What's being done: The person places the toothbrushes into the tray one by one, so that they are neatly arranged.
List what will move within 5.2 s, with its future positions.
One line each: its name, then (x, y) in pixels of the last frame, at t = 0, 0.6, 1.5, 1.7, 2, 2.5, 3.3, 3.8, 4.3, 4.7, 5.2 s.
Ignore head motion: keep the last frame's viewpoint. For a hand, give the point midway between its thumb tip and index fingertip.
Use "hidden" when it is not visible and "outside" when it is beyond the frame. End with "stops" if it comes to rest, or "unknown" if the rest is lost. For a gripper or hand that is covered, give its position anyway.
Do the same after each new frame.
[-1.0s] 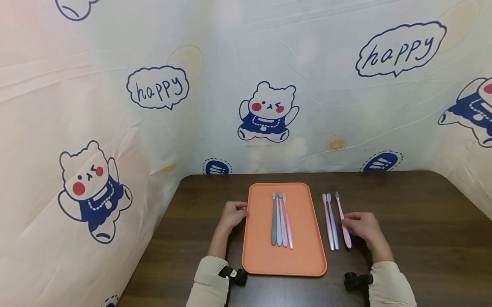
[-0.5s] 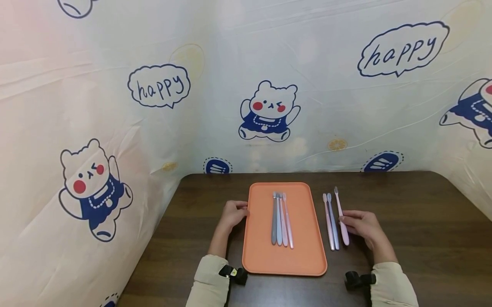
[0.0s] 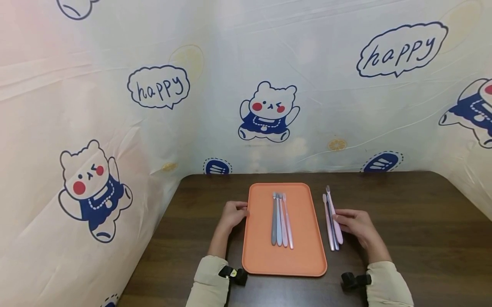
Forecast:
pink toothbrush with thick handle and gray bristles: (334, 215) (328, 211) (318, 210) (316, 210) (314, 211) (313, 211) (308, 212) (303, 216) (300, 218) (297, 218) (295, 219)
right hand: (327, 215) (321, 211) (312, 209) (310, 210) (308, 211) (306, 210) (302, 212) (297, 216) (294, 217) (292, 218) (289, 219)

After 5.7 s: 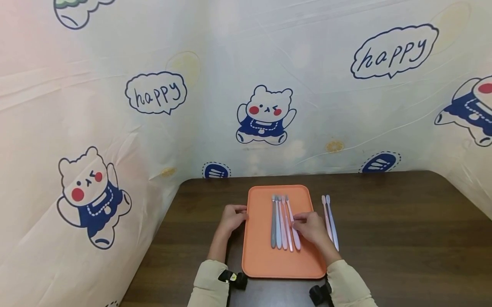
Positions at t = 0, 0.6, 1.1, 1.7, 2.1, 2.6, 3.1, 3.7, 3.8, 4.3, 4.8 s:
right hand: (287, 222) (285, 222) (284, 222) (285, 222) (286, 221) (288, 222) (289, 223) (292, 222) (292, 221) (302, 217) (315, 214)

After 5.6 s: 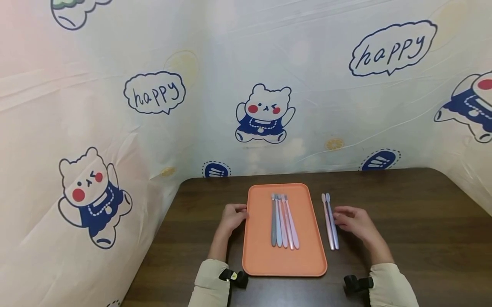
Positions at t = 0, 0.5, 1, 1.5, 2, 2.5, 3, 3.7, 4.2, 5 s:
lavender-blue toothbrush: (332, 221) (332, 221) (333, 221) (334, 221) (334, 222) (337, 219) (335, 218) (334, 214) (331, 213) (325, 212)
right hand: (329, 213) (329, 218) (329, 221) (330, 222) (328, 223) (331, 221) (330, 220) (328, 217) (325, 216) (318, 216)

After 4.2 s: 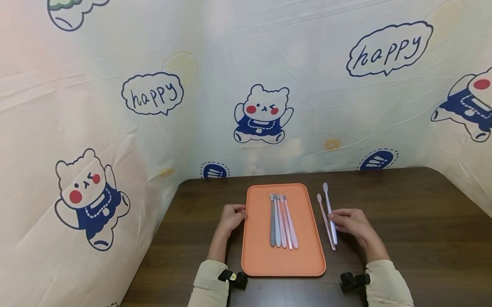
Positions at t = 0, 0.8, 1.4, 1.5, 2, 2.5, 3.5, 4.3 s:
lavender-blue toothbrush: (330, 213) (324, 212) (321, 211) (321, 211) (319, 212) (316, 212) (308, 214) (302, 216)
right hand: (324, 216) (316, 216) (314, 215) (314, 215) (312, 216) (309, 215) (301, 215) (296, 217)

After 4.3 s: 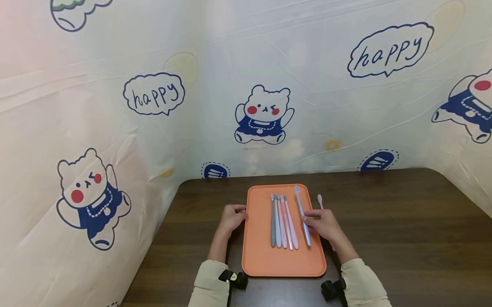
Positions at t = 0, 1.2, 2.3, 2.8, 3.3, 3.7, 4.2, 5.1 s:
right hand: (296, 218) (291, 220) (289, 221) (290, 221) (292, 219) (293, 218) (297, 215) (313, 213)

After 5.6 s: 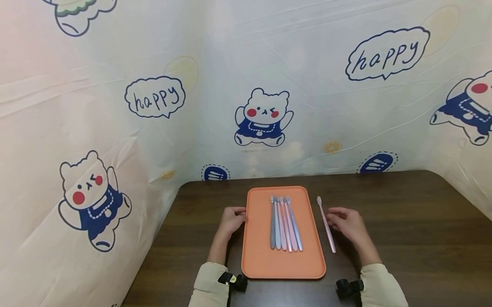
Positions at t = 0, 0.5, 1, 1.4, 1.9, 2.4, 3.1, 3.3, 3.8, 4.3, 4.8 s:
right hand: (323, 214) (324, 220) (321, 225) (320, 227) (320, 227) (319, 227) (320, 228) (321, 227) (321, 226) (319, 223) (318, 221)

